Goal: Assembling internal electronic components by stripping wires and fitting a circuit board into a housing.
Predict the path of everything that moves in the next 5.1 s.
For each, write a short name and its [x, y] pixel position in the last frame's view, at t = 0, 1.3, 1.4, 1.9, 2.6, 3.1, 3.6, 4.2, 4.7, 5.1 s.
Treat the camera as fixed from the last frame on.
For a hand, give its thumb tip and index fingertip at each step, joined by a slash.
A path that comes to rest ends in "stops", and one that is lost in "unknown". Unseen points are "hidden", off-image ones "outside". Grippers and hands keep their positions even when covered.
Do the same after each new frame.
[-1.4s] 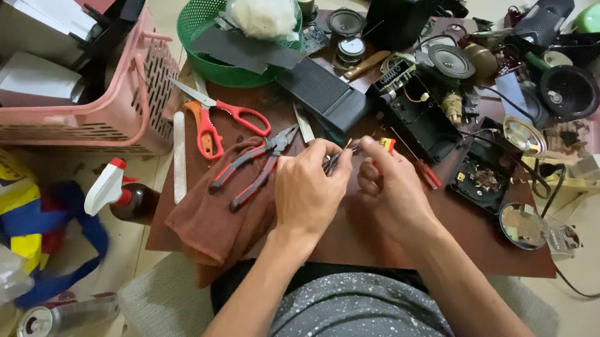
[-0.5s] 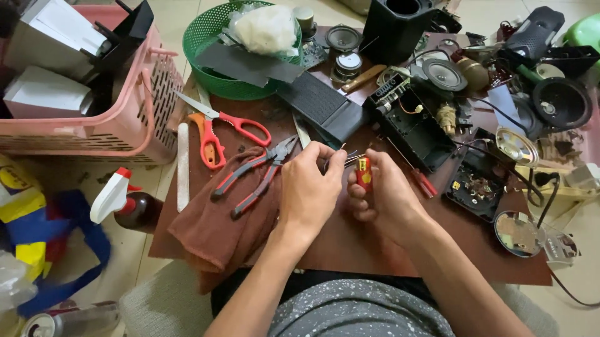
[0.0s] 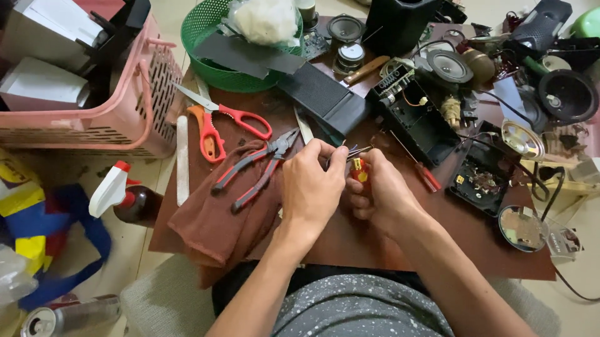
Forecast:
red and yellow lighter: [359, 170] [370, 168] [376, 154] [384, 155] [374, 152] [355, 174] [352, 174] [353, 173] [359, 174] [354, 174]
left hand: [341, 148]/[337, 158] [342, 155]/[338, 164] [343, 156]/[339, 165] [336, 153]/[335, 164] [335, 148]/[335, 161] [346, 157]/[338, 170] [341, 160]/[335, 170] stops
right hand: [356, 152]/[355, 173] [371, 132]/[350, 165] [351, 149]/[356, 163] [355, 156]/[361, 164] [360, 135]/[355, 156] [354, 154]/[350, 178] [349, 162]/[349, 179] [353, 158]/[346, 176] [360, 156]/[350, 171] [354, 158]/[346, 177]

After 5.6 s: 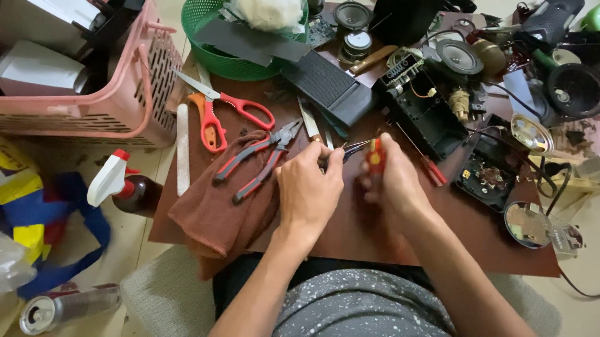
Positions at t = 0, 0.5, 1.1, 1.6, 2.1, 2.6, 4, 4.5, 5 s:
red and yellow lighter: [376, 156] [387, 161] [401, 168] stops
small green circuit board with wires: [324, 163] [322, 158] [324, 146] [316, 144] [316, 141] [322, 151] [329, 148] stops
left hand: [339, 152]/[333, 163] [337, 155]/[336, 167] [332, 135]/[332, 150] [318, 130]/[322, 139] [310, 126]/[316, 141] [330, 140]/[336, 156] [335, 136]/[340, 142] [342, 138]/[345, 153] [342, 134]/[346, 142]
right hand: [380, 131]/[367, 154] [351, 170]/[353, 156] [351, 146]/[361, 168] [359, 137]/[368, 160] [373, 138]/[373, 156] [374, 145]/[377, 119] [349, 150]/[346, 153] [429, 127]/[459, 104] [409, 135]/[462, 94]

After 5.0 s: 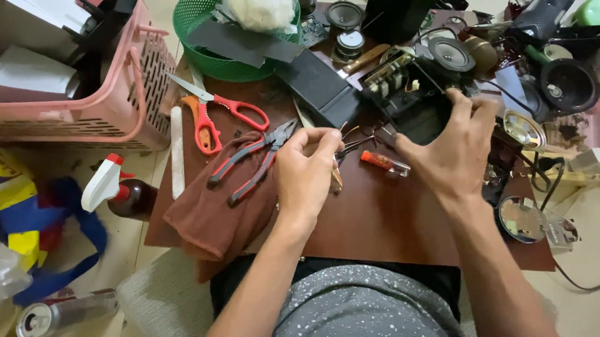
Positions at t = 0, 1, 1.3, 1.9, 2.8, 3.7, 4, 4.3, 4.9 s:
small green circuit board with wires: [326, 148] [309, 113] [310, 111] [309, 112] [312, 117] hidden hidden hidden hidden
black plastic housing: [411, 100] [383, 124] stops
brown circuit board with jacks: [387, 77] [357, 90] [358, 89] [357, 90] [357, 91] [354, 87] stops
flat black plastic cover: [318, 89] [308, 85] [306, 86] stops
left hand: [334, 135]/[339, 143] [349, 119]/[362, 123] [344, 123]/[358, 127] [346, 123]/[360, 122] [348, 126]/[361, 123] [354, 118]/[358, 123] [347, 113]/[354, 126] [346, 115]/[355, 131] [338, 122]/[352, 134]
right hand: [402, 134]/[453, 92] [370, 159]/[420, 111] [371, 158]/[420, 111] [370, 157]/[418, 110] [370, 157]/[417, 111] [363, 162]/[414, 113] [362, 162]/[412, 112] [364, 164]/[412, 112] [366, 160]/[409, 108]

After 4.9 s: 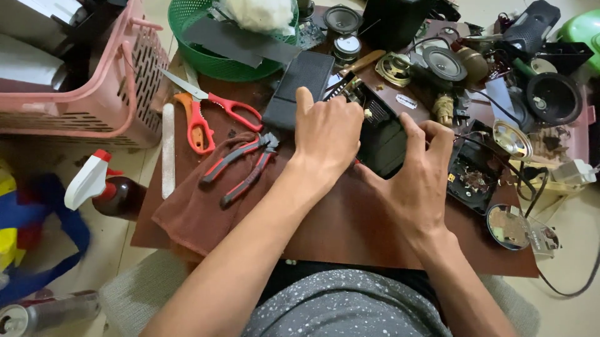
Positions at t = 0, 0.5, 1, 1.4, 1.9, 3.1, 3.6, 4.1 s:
left hand: [333, 126]/[347, 138] [342, 125]/[357, 120] [333, 119]/[352, 121] [334, 111]/[340, 120] [345, 113]/[347, 114] [331, 111]/[336, 117] [316, 117]/[326, 125] [337, 114]/[352, 110]
right hand: [361, 164]/[404, 114] [358, 162]/[406, 105] [357, 157]/[408, 98] [359, 154]/[410, 95] [358, 156]/[405, 96] [357, 156]/[399, 96] [358, 158]/[394, 101] [355, 157]/[389, 106]

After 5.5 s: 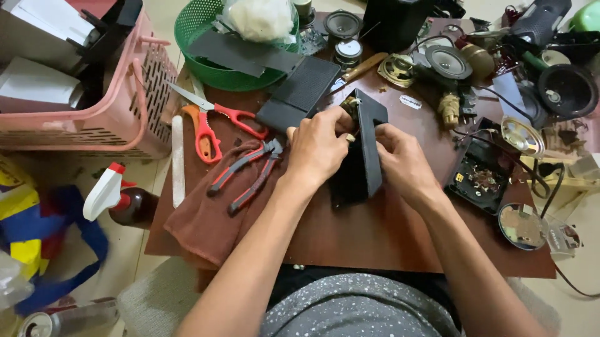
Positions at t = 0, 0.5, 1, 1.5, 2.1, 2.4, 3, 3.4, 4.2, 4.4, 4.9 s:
black plastic housing: [359, 147] [358, 147] [357, 152] [360, 155] [346, 146] [346, 152] [358, 156] [360, 156] [383, 156] [383, 162] [376, 166]
brown circuit board with jacks: [348, 108] [350, 104] [339, 114] [345, 117] hidden hidden hidden hidden [332, 114] stops
left hand: [346, 137]/[353, 129] [341, 137]/[345, 130] [336, 144]/[341, 134] [344, 138]/[344, 134] [345, 157]/[311, 137] [350, 153]/[326, 158] [358, 161]/[343, 165] [363, 163]/[344, 166] [361, 157]/[356, 142] [358, 159]/[361, 142] [353, 147]/[340, 142]
right hand: [365, 140]/[357, 135] [370, 136]/[365, 141] [362, 138]/[357, 150] [372, 141]/[368, 151] [360, 139]/[360, 141] [361, 132]/[362, 131] [377, 130]/[374, 132] [395, 118]/[384, 127] [402, 129]/[391, 149] [397, 136]/[388, 155] [383, 140]/[374, 149]

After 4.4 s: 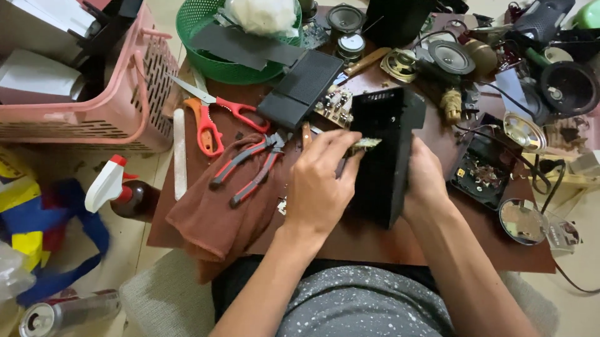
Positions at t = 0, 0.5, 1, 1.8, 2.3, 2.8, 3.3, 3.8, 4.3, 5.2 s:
small green circuit board with wires: [363, 145] [346, 143] [352, 137] [350, 147] [347, 149] [346, 161] [342, 160] [347, 157] [354, 166] [345, 152]
black plastic housing: [384, 156] [378, 159] [372, 160] [375, 161] [384, 161] [371, 170] [363, 169] [360, 168] [361, 175] [349, 175]
left hand: [360, 152]/[363, 135] [355, 140]/[342, 135] [354, 146]/[353, 131] [349, 166]/[341, 147] [347, 165]/[340, 135] [347, 179]/[340, 145] [339, 176]/[335, 145] [373, 154]/[329, 153] [349, 190]/[352, 135] [373, 167]/[332, 136]
right hand: [399, 130]/[389, 149] [385, 134]/[375, 142] [375, 151]/[366, 151] [379, 138]/[366, 149] [389, 137]/[374, 147] [393, 134]/[377, 146] [378, 134]/[364, 147] [378, 140]/[358, 149] [372, 131]/[351, 137] [361, 129]/[332, 135]

